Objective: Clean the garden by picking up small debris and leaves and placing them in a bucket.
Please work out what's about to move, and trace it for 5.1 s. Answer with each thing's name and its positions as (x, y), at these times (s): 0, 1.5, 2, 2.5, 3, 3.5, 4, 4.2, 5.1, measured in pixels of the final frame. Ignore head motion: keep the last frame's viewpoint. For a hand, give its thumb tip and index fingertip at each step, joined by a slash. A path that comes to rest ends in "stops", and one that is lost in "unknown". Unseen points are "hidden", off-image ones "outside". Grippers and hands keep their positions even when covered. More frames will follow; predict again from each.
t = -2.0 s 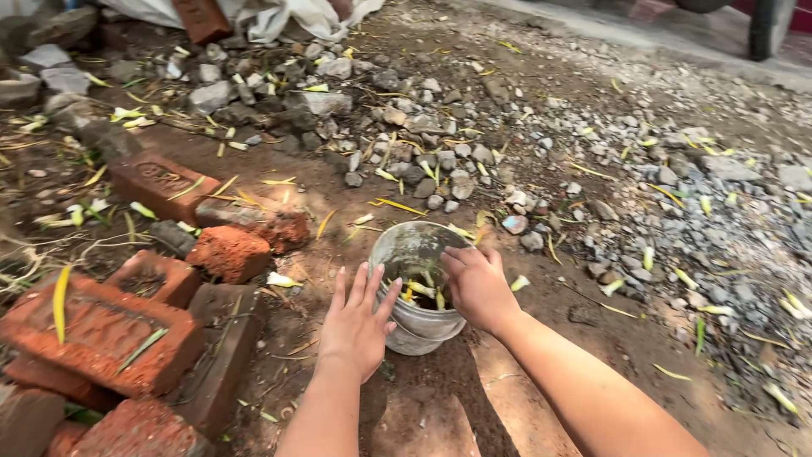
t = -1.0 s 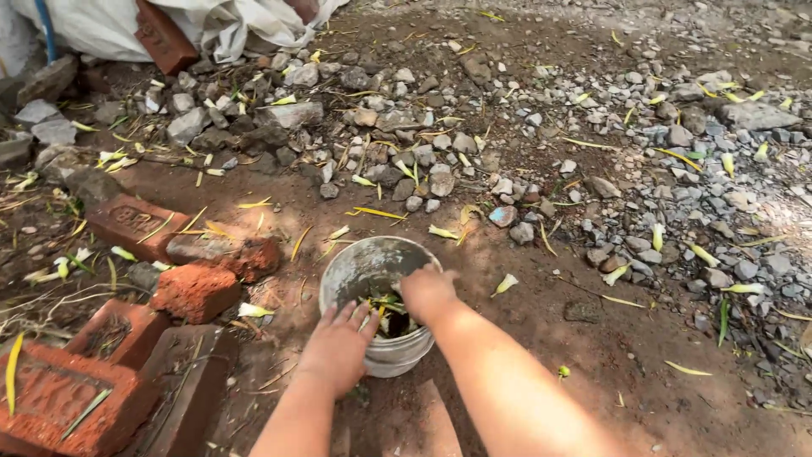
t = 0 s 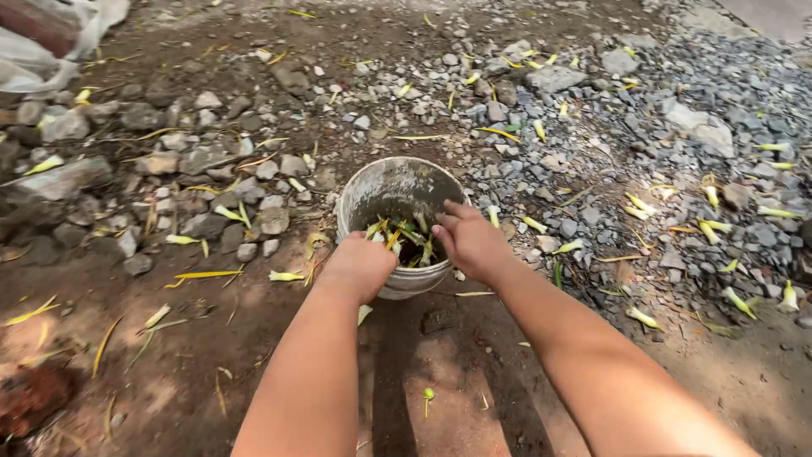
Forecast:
dirty white plastic bucket: (402, 226) (530, 83) (508, 60) (513, 46) outside (538, 28) (513, 39) stops
curved yellow leaf: (497, 132) (497, 132) (497, 132) (497, 132) (497, 132) (497, 132) (497, 132) (497, 132) (581, 85)
left hand: (371, 271)/(374, 276) (492, 133)/(500, 134) (485, 112)/(491, 116) (502, 114)/(504, 78) (528, 51)/outside (538, 73)/(515, 6) (549, 152)/(570, 134) (529, 164)/(538, 146) (518, 128)/(542, 99)
right hand: (439, 234)/(442, 222) (544, 138)/(555, 129) (535, 94)/(533, 98) (535, 99)/(538, 95) (561, 48)/(566, 42) (555, 78)/(560, 75) (596, 115)/(605, 93) (598, 175)/(582, 166) (585, 111)/(584, 82)

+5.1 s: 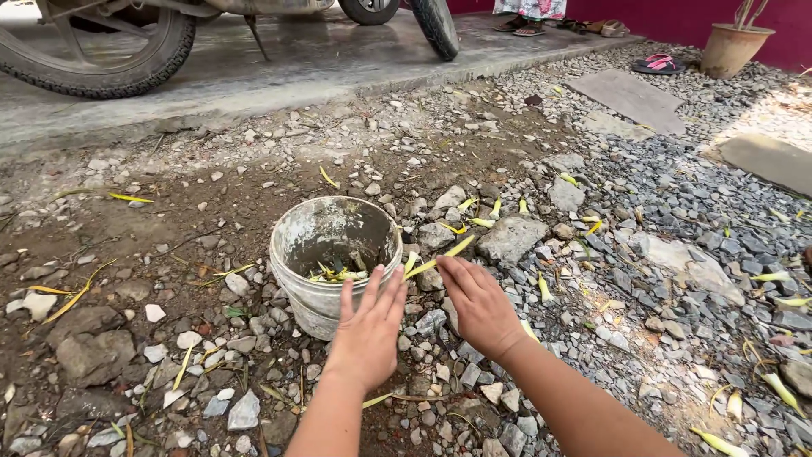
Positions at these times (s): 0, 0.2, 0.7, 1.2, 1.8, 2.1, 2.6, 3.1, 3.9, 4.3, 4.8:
curved yellow leaf: (439, 258) (335, 223) hidden hidden hidden hidden hidden hidden hidden hidden hidden
pale yellow fallen flower: (528, 330) (508, 310) (481, 283) (457, 188) hidden hidden hidden hidden hidden hidden hidden
long pale green leaf: (377, 400) (377, 400) (377, 400) (377, 400) (377, 400) (377, 400) (377, 400) (334, 354) (303, 173) (224, 214) (224, 214)
left hand: (382, 336)/(400, 284) (348, 293)/(331, 249) (339, 253)/(315, 212) (323, 264)/(295, 223) (314, 337)/(296, 291) (348, 410)/(333, 376) (336, 402)/(320, 356) (312, 379)/(294, 339) (257, 362)/(235, 328) (238, 371)/(223, 336) (226, 374)/(218, 337)
right hand: (456, 294)/(442, 260) (470, 295)/(450, 261) (469, 309)/(479, 311) (451, 227)/(457, 208) (438, 313)/(417, 304) (433, 371)/(397, 364) (404, 356)/(376, 341) (403, 348)/(365, 347) (352, 208)/(355, 174) (276, 290)/(270, 273) (277, 351)/(270, 328)

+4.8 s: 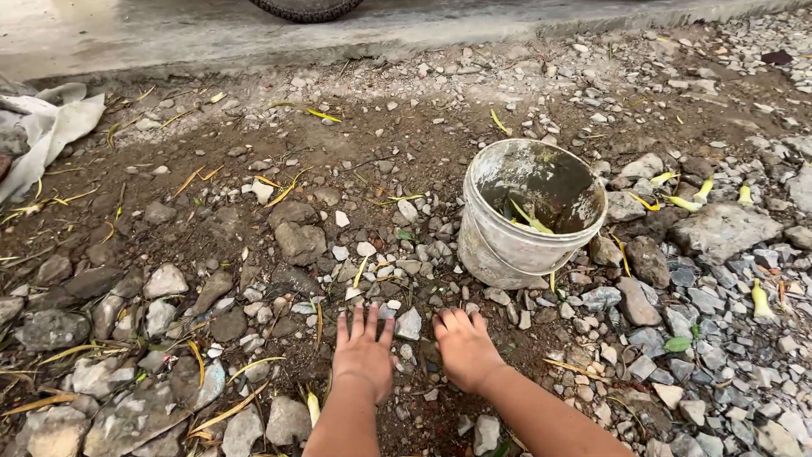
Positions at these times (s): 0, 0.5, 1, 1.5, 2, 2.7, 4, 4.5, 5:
short thin pale yellow leaf: (360, 270) (360, 270) (360, 270) (360, 270) (373, 240) (593, 201) hidden hidden hidden
left hand: (395, 356)/(391, 316) (409, 342)/(405, 301) (399, 340)/(379, 299) (366, 341)/(342, 317) (387, 311)/(367, 267) (540, 308)/(565, 248) (458, 372)/(487, 320) (564, 413)/(568, 359) (517, 415)/(517, 363)
right hand: (441, 348)/(435, 320) (463, 240)/(465, 200) (503, 255)/(546, 208) (465, 338)/(457, 296) (457, 322)/(444, 279) (577, 262)/(571, 208) (589, 291)/(630, 219) (616, 357)/(611, 319) (564, 372)/(558, 335)

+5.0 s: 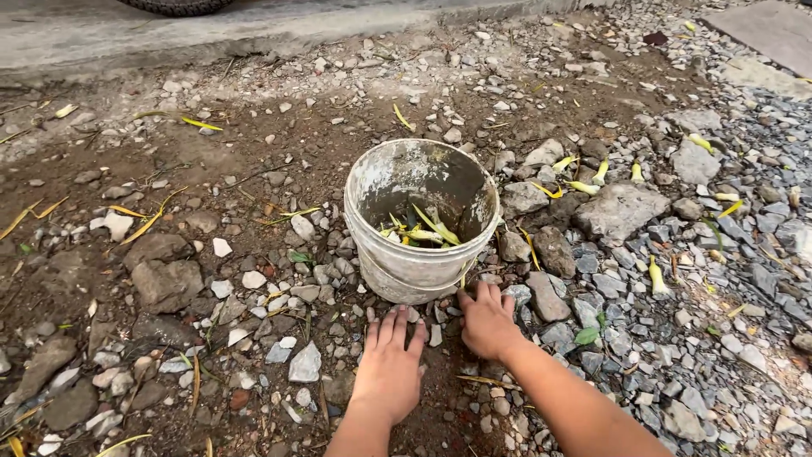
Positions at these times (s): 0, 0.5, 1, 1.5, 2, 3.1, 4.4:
dirty white plastic bucket: (422, 220) (422, 220) (422, 220) (320, 196) (58, 348) outside outside
left hand: (418, 371)/(417, 322) (382, 390)/(401, 312) (337, 338)/(344, 277) (187, 390)/(184, 324) outside outside outside
right hand: (468, 323)/(462, 290) (488, 273)/(498, 236) (439, 232)/(412, 185) (383, 244)/(359, 229) (208, 330)/(176, 332) outside outside

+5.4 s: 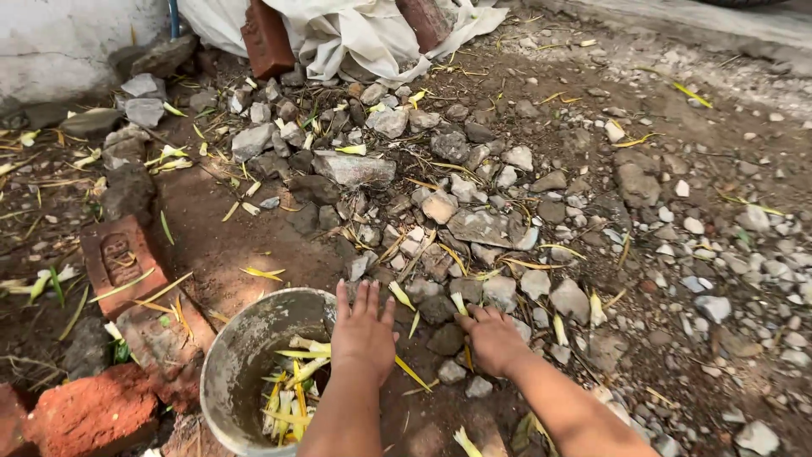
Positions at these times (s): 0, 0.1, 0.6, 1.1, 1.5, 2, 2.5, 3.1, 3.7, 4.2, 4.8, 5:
white and green fallen flower: (458, 303) (458, 303) (479, 278) (459, 300) (463, 302) (470, 315) (482, 316) (421, 301) (336, 280) (346, 313) hidden hidden
narrow bright yellow leaf: (412, 373) (412, 373) (412, 373) (412, 373) (412, 373) (412, 373) (412, 373) (412, 373) (412, 373) (412, 373) (406, 283) hidden
left hand: (396, 333)/(391, 298) (397, 329)/(390, 295) (396, 315)/(389, 280) (381, 301)/(346, 253) (380, 299)/(351, 257) (361, 300)/(332, 259) (360, 298)/(333, 255) (357, 296)/(334, 253) (315, 288)/(301, 236) (301, 302)/(308, 246) (302, 298)/(309, 244) (297, 298)/(305, 239)
right hand: (478, 343)/(458, 314) (469, 337)/(455, 310) (483, 297)/(480, 279) (459, 318)/(459, 299) (458, 322)/(465, 302) (460, 335)/(471, 308) (491, 323)/(480, 312) (477, 325)/(477, 326) (350, 295)/(337, 259) (435, 345)/(418, 333) (421, 296)/(415, 272) (390, 283)/(383, 251)

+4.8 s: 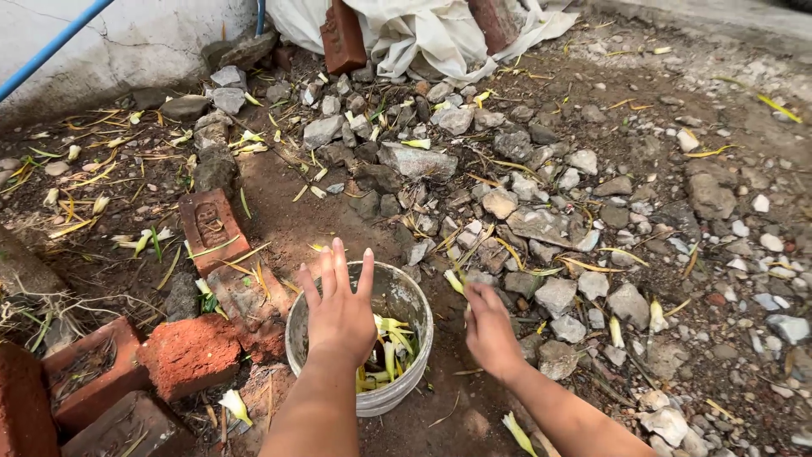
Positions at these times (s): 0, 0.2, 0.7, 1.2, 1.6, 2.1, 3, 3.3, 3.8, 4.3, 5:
dirty white plastic bucket: (360, 340) (360, 340) (379, 348) (376, 308) (367, 309) stops
white and green fallen flower: (454, 282) (454, 282) (454, 282) (454, 282) (454, 282) (454, 282) (454, 282) (454, 282) (448, 302) (473, 396) (491, 425)
left hand: (353, 304)/(365, 250) (348, 303)/(362, 245) (336, 314)/(352, 253) (353, 318)/(355, 269) (386, 298)/(372, 259) (356, 311)/(330, 269) (406, 329)/(386, 285) (407, 328)/(386, 282) (399, 328)/(377, 287) (417, 371)/(408, 318) (450, 399)/(471, 355)
right hand: (469, 316)/(464, 290) (442, 300)/(439, 266) (450, 376)/(435, 364) (448, 331)/(436, 323) (515, 307)/(467, 287) (474, 344)/(457, 318) (475, 345)/(472, 323) (478, 333)/(481, 330) (444, 276)/(433, 259) (518, 392)/(488, 380) outside/(514, 424)

